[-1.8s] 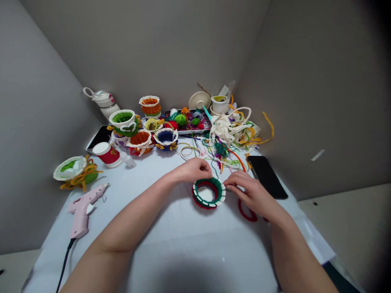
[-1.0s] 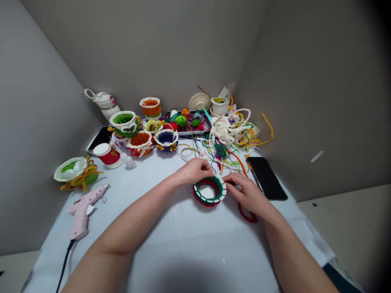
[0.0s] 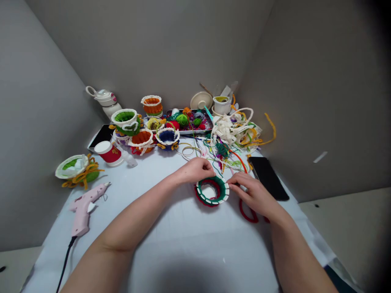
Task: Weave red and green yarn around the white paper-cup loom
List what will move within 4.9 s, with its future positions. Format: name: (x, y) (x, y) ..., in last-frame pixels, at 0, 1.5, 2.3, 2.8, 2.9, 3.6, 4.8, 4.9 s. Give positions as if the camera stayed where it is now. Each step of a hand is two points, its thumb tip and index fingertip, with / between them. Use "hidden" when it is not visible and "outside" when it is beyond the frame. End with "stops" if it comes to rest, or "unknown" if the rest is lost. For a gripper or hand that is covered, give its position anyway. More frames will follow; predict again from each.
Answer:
left hand: (215, 175)/(212, 177) (216, 176)/(213, 177) (218, 177)/(215, 177) (217, 176)/(214, 177) (216, 176)/(213, 177) (222, 181)/(220, 181) (219, 177)/(216, 179) (219, 177)/(216, 179)

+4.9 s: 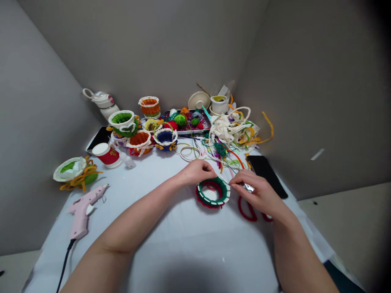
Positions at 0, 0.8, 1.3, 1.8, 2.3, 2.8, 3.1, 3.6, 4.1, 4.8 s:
paper-cup loom woven with red and green yarn: (213, 192) (198, 186) (190, 184) (192, 184) (193, 185) (193, 187) (194, 186) (194, 183) (198, 184) (200, 185)
left hand: (217, 177)/(214, 179) (195, 171)/(194, 172) (188, 171)/(188, 170) (197, 171)/(198, 169) (199, 172)/(199, 172) (198, 172)/(198, 172) (197, 174)/(198, 173) (202, 169)/(202, 170) (203, 174)/(204, 171) (203, 168)/(203, 171)
right hand: (233, 185)/(232, 189) (211, 176)/(209, 179) (198, 172)/(196, 176) (200, 172)/(199, 175) (207, 172)/(207, 175) (209, 176)/(208, 179) (206, 177)/(205, 180) (207, 174)/(205, 178) stops

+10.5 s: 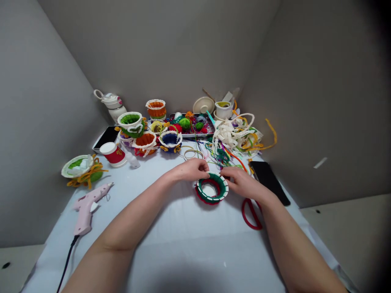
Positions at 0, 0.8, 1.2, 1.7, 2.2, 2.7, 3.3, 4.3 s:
left hand: (210, 177)/(209, 176) (214, 173)/(210, 174) (214, 173)/(210, 174) (209, 174)/(208, 175) (218, 173)/(214, 176) (215, 172)/(211, 175) (211, 173)/(210, 175) (215, 170)/(213, 172)
right hand: (220, 179)/(221, 184) (226, 175)/(224, 178) (229, 179)/(227, 182) (223, 178)/(222, 182) (223, 176)/(221, 180) stops

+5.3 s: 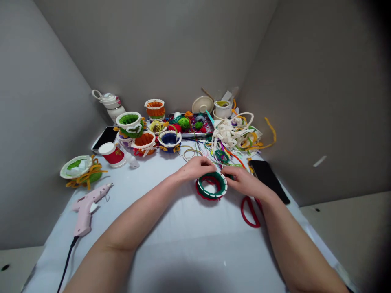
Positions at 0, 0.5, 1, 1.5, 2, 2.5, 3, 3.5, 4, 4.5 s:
right hand: (222, 178)/(222, 182) (229, 177)/(226, 180) (229, 177)/(230, 183) (224, 180)/(223, 183) (232, 182)/(232, 188) (222, 179)/(222, 184) (228, 178)/(226, 182) (225, 178)/(225, 185) (225, 175)/(224, 180) (226, 174)/(229, 180)

